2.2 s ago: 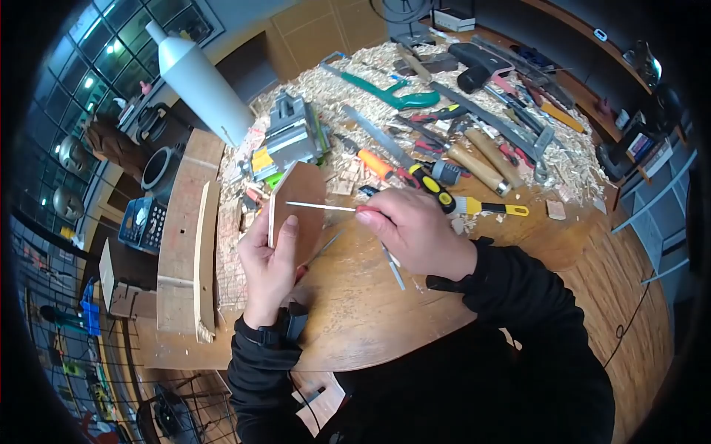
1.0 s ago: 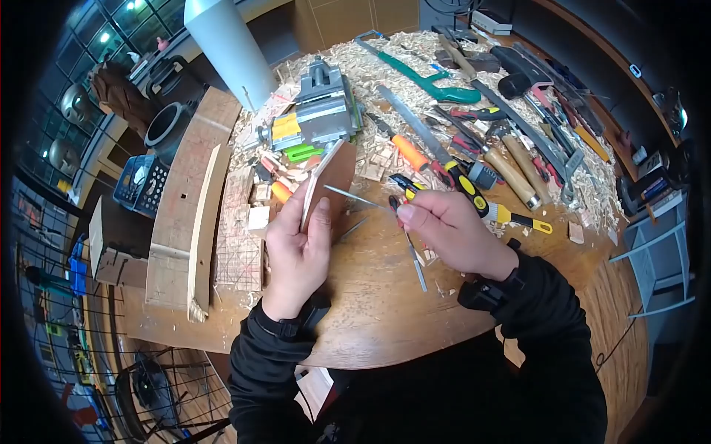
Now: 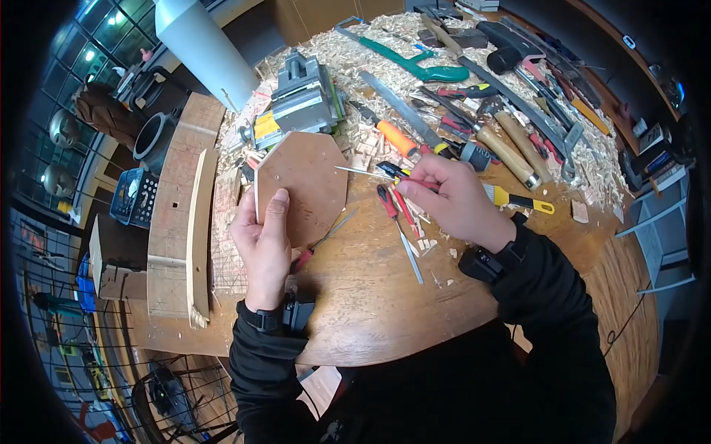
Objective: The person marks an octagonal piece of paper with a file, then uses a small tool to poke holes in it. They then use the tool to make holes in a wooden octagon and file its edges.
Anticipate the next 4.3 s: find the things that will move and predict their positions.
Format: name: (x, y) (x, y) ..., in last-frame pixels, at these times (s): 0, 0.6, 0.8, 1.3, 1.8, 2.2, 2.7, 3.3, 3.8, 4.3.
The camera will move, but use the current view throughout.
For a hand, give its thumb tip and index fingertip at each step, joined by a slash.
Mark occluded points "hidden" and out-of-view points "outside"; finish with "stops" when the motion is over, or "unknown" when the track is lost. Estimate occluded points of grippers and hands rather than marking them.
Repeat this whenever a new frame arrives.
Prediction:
octagonal plywood board: (302, 188) (301, 187) (304, 187) (305, 189) (310, 196) (308, 202) (309, 201) (308, 202) (308, 199) (302, 197)
red-handled needle file: (394, 179) (394, 184) (394, 183) (394, 183) (391, 180) (381, 195) (382, 192) (384, 185) (385, 183) (386, 193)
left hand: (280, 193)/(276, 174) (279, 193)/(275, 173) (284, 195)/(280, 175) (291, 201)/(282, 176) (310, 222)/(290, 168) (304, 249)/(298, 165) (309, 251)/(298, 160) (308, 251)/(297, 158) (309, 246)/(296, 159) (305, 241)/(287, 160)
right hand: (404, 188)/(416, 192) (402, 193)/(415, 194) (401, 186)/(415, 187) (397, 191)/(410, 196) (398, 191)/(408, 199) (387, 208)/(404, 213) (388, 207)/(396, 213) (390, 193)/(400, 192) (393, 193)/(401, 198) (394, 198)/(405, 205)

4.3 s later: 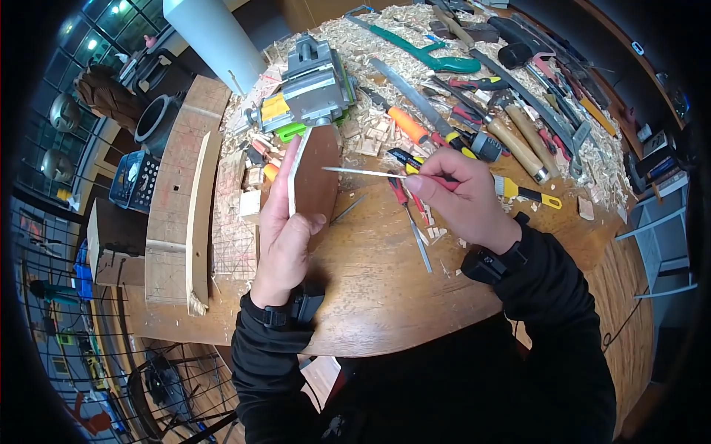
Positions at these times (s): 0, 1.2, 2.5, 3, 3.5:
red-handled needle file: (401, 176) (395, 190) (395, 199) stops
left hand: (315, 223)/(300, 138) (311, 221)/(300, 145) (311, 216)/(303, 145) (314, 214)/(312, 159) (314, 214)/(313, 157)
right hand: (410, 182)/(419, 191) (402, 201)/(413, 202) (401, 209)/(417, 211) stops

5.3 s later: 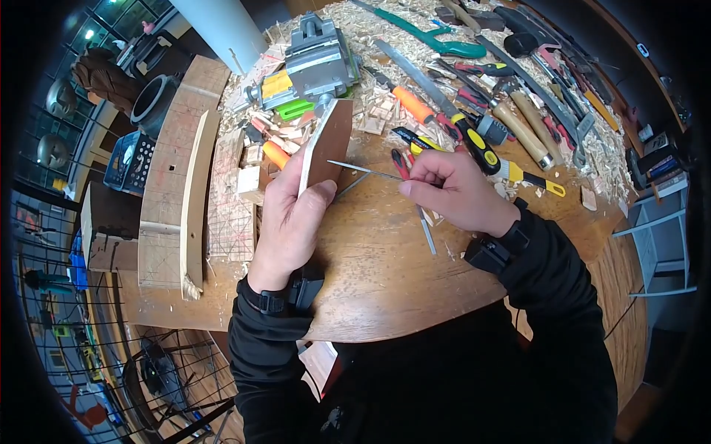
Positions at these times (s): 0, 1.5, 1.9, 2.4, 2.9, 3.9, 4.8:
red-handled needle file: (400, 179) (404, 171) (400, 144) (402, 157) (399, 180) (402, 186) (408, 186)
left hand: (326, 188)/(328, 140) (332, 184)/(335, 145) (305, 161)/(317, 145) (310, 171)/(320, 151) (307, 178)/(319, 156) (308, 161)/(321, 149) (338, 179)/(340, 179)
right hand: (403, 190)/(421, 196) (408, 187)/(417, 188) (416, 167)/(403, 156) (414, 174)/(409, 162) (411, 196)/(404, 181) (414, 200)/(408, 190) (410, 196)/(408, 189)

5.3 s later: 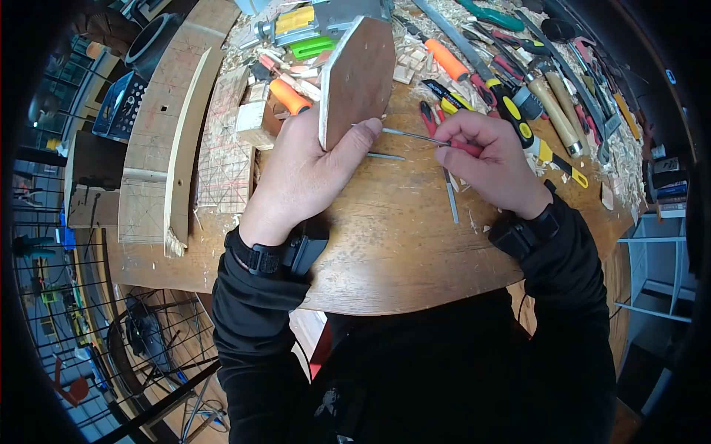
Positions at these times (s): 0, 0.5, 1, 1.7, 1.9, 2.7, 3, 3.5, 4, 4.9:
octagonal plywood board: (358, 80) (361, 81) (362, 83) (364, 84) (365, 84) (364, 86) (364, 86) (363, 86) (354, 81) (340, 91)
red-handled needle file: (441, 142) (439, 144) (434, 141) (437, 142) (437, 142) (438, 141) (438, 141) (440, 143) (446, 135) (491, 92)
left hand: (373, 125)/(369, 123) (375, 127)/(371, 126) (379, 132)/(372, 130) (383, 138)/(373, 132) (380, 140)/(371, 135) (379, 143)/(366, 131) (379, 144)/(367, 132) (378, 142)/(367, 134) (369, 140)/(366, 127) (329, 100)/(315, 65)
right hand: (439, 151)/(441, 150) (438, 154)/(439, 153) (436, 153)/(437, 150) (435, 155)/(437, 149) (435, 154)/(437, 148) (434, 154)/(436, 149) (434, 153)/(437, 148) (443, 155)/(436, 142) (448, 150)/(442, 142) (492, 100)/(482, 108)

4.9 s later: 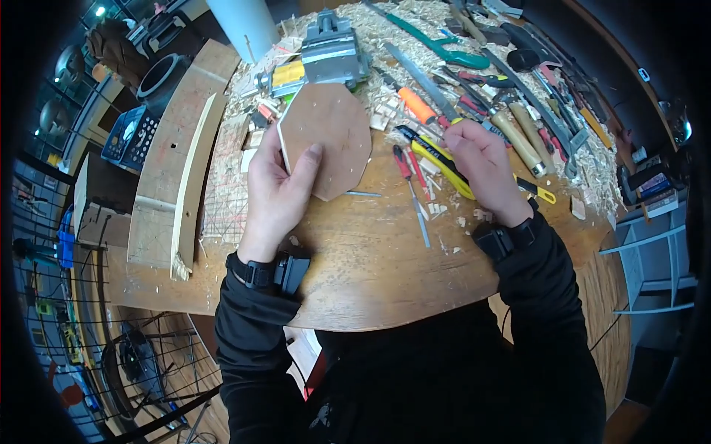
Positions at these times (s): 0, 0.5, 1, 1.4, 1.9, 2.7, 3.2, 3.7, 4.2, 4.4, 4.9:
octagonal plywood board: (325, 141) (329, 137) (328, 128) (330, 127) (330, 128) (330, 130) stops
red-handled needle file: (447, 132) (500, 119) (522, 174) (518, 190) (529, 194) (521, 198) (519, 197) (523, 197) (519, 202) (512, 192) (443, 163)
right hand: (447, 139)/(441, 147) (513, 119)/(501, 113) (534, 155)/(510, 144) (532, 180)/(515, 169) (538, 188)/(521, 172) (531, 189)/(514, 177) (531, 187)/(512, 178) (532, 191)/(514, 180) (530, 192)/(513, 182) (525, 183)/(507, 176) (463, 165)/(457, 154)

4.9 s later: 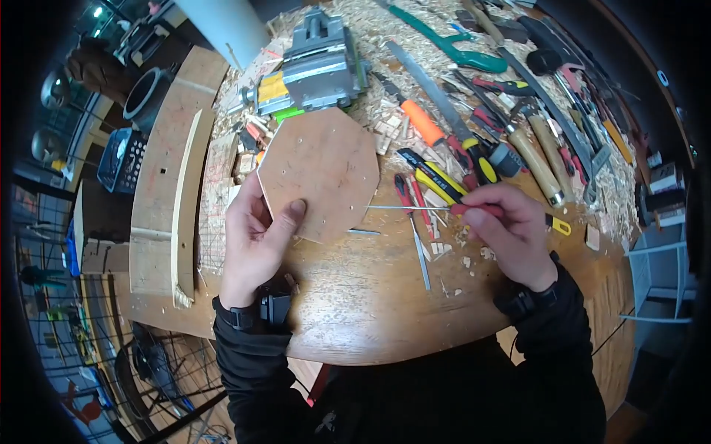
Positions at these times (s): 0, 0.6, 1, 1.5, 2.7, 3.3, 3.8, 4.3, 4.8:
octagonal plywood board: (319, 175) (338, 180) (339, 179) (336, 179) (342, 182) (339, 183) (338, 182) stops
red-handled needle file: (449, 209) (451, 172) (449, 171) (453, 190) (508, 206) (528, 213) (528, 228) (454, 186) (451, 183)
left hand: (301, 203)/(290, 162) (325, 222)/(306, 164) (326, 224)/(306, 162) (323, 225)/(303, 160) (331, 228)/(306, 165) (327, 228)/(304, 163) stops
right hand: (472, 213)/(466, 198) (471, 186)/(465, 169) (471, 186)/(464, 175) (471, 192)/(466, 187) (529, 181)/(523, 186) (539, 178)/(534, 195) (533, 180)/(523, 188) (483, 182)/(476, 172) (476, 183)/(471, 174)

